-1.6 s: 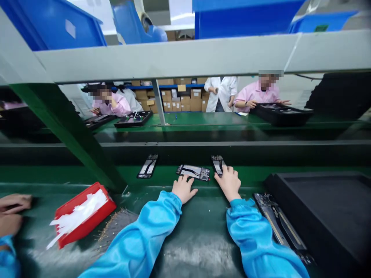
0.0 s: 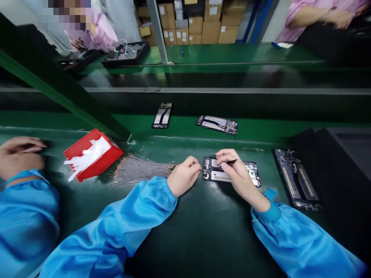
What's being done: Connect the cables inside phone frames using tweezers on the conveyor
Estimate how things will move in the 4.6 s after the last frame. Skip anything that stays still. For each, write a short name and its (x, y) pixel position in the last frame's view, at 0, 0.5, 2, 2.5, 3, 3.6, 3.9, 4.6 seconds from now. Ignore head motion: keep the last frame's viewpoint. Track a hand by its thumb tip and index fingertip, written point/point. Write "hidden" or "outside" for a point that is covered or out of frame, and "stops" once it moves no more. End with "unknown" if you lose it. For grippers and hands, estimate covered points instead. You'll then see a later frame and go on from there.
black phone frame with silver plate: (231, 171) (232, 171) (231, 171) (232, 172) (208, 171) stops
black tweezers: (227, 163) (225, 165) (221, 173) (275, 166) (254, 180) (258, 189) stops
left hand: (198, 171)/(202, 172) (202, 170)/(200, 173) (202, 171)/(201, 173) (198, 175)/(200, 177) (213, 191)/(210, 191) (222, 186)/(218, 187) stops
right hand: (221, 163)/(217, 166) (213, 167)/(212, 167) (212, 173)/(208, 172) (263, 167)/(261, 171) (242, 180)/(241, 182) (242, 189)/(239, 188) (240, 191)/(239, 189) (243, 188)/(239, 189)

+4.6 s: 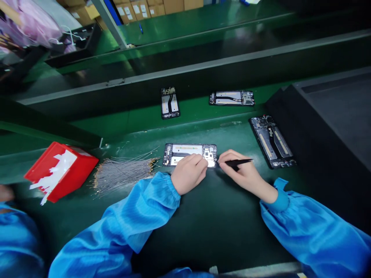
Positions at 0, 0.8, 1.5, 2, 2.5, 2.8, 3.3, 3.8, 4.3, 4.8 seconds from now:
black phone frame with silver plate: (190, 156) (190, 155) (190, 154) (188, 154) (187, 154) (185, 154) (183, 155) stops
black tweezers: (237, 162) (217, 156) (211, 155) (213, 154) (211, 154) (207, 151) (203, 150) (202, 151) (199, 151) (197, 150)
left hand: (206, 166)/(204, 168) (205, 171)/(211, 170) (203, 173)/(209, 170) (196, 169)/(204, 168) (195, 169)/(203, 169) (194, 167)/(201, 168) (195, 168)/(201, 171) (192, 164)/(195, 166) (193, 162)/(194, 166) (193, 169)/(194, 173)
right hand: (223, 164)/(220, 166) (215, 162)/(203, 145) (214, 164)/(201, 146) (213, 164)/(202, 148) (211, 164)/(203, 149) (209, 163)/(203, 149) (207, 163)/(204, 148) stops

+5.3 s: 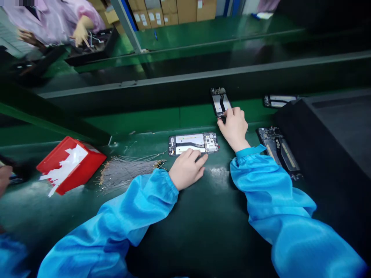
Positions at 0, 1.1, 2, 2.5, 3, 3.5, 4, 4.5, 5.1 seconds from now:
black phone frame with silver plate: (194, 144) (258, 108) stops
black phone frame with silver plate: (221, 104) (216, 150) (212, 153) (212, 153) (211, 153) (213, 154) (209, 157) (202, 154) (203, 153)
black tweezers: (221, 118) (203, 167) (212, 153) (212, 153) (212, 153) (209, 162) (253, 149) (244, 164) (245, 166)
left hand: (204, 167)/(208, 156) (190, 156)/(190, 156) (193, 162)/(191, 164) (193, 162)/(191, 164) (193, 162)/(191, 164) (192, 161)/(189, 163) (200, 170)/(198, 173) (209, 169)/(208, 170) (210, 168)/(208, 170)
right hand: (221, 119)/(225, 115) (200, 165)/(206, 162) (204, 156)/(202, 155) (203, 156)/(203, 155) (204, 157)/(202, 156) (202, 163)/(200, 164) (243, 150)/(242, 153) (232, 166)/(230, 163) (230, 168)/(229, 167)

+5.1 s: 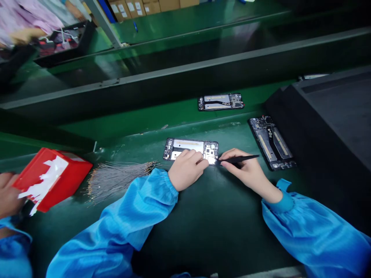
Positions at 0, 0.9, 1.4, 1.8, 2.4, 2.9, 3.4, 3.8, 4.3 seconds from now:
black phone frame with silver plate: (191, 151) (192, 155) (192, 154) (190, 154) (189, 155) (186, 155) (184, 155) stops
black tweezers: (238, 159) (223, 151) (216, 154) (211, 148) (212, 147) (211, 148) (208, 147) (207, 144) (202, 146)
left hand: (204, 165)/(202, 166) (205, 158)/(203, 159) (203, 165)/(210, 165) (203, 169)/(209, 167) (196, 163)/(204, 165) (194, 163)/(202, 166) (195, 163)/(200, 164) (195, 163)/(201, 166) (194, 159)/(197, 161)
right hand: (223, 163)/(222, 161) (220, 155)/(209, 148) (217, 161)/(206, 144) (214, 163)/(204, 145) (213, 162)/(207, 145) (212, 162)/(207, 146) (206, 161)/(206, 144) (204, 161)/(206, 143) (202, 161)/(204, 147)

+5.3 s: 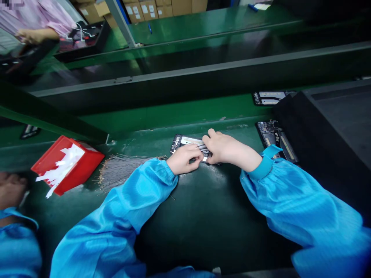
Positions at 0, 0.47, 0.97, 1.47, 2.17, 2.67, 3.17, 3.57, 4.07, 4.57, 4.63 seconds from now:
black phone frame with silver plate: (194, 149) (201, 152) (220, 100) stops
black phone frame with silver plate: (278, 143) (278, 143) (275, 140) (223, 154) (223, 150) stops
black tweezers: (202, 147) (230, 140) (260, 146) (201, 159) (215, 150) (215, 147) (213, 156) (215, 149) (215, 149) (210, 160) (209, 161)
left hand: (199, 159)/(201, 163) (200, 170)/(201, 169) (190, 147)/(192, 137) (187, 163)/(189, 161) (195, 158)/(193, 161) stops
right hand: (210, 159)/(206, 146) (222, 144)/(227, 140) (258, 145)/(269, 140) (198, 161)/(198, 153) (209, 153)/(206, 151) (208, 151)/(207, 150) (206, 159)/(202, 157) (207, 153)/(206, 151) (207, 153)/(206, 151) (204, 161)/(200, 162) (203, 161)/(199, 162)

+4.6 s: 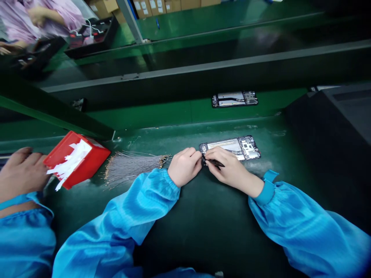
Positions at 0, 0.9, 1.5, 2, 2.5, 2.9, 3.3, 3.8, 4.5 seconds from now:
black phone frame with silver plate: (230, 151) (204, 155) stops
black tweezers: (215, 162) (255, 171) (253, 170) (253, 171) (251, 170) (231, 162) (230, 160) (227, 157) (227, 156)
left hand: (199, 158)/(198, 162) (215, 171)/(213, 171) (217, 171)/(216, 173) (217, 171)/(216, 172) (219, 169)/(215, 170) (218, 164)/(216, 165) (216, 173)/(223, 173) (216, 174)/(223, 173) (207, 169)/(214, 171)
right hand: (209, 162)/(204, 163) (242, 173)/(242, 169) (240, 172)/(240, 168) (239, 173)/(239, 169) (238, 172)/(235, 171) (229, 167)/(219, 149) (230, 167)/(221, 145) (228, 167)/(219, 145) (228, 167)/(218, 147)

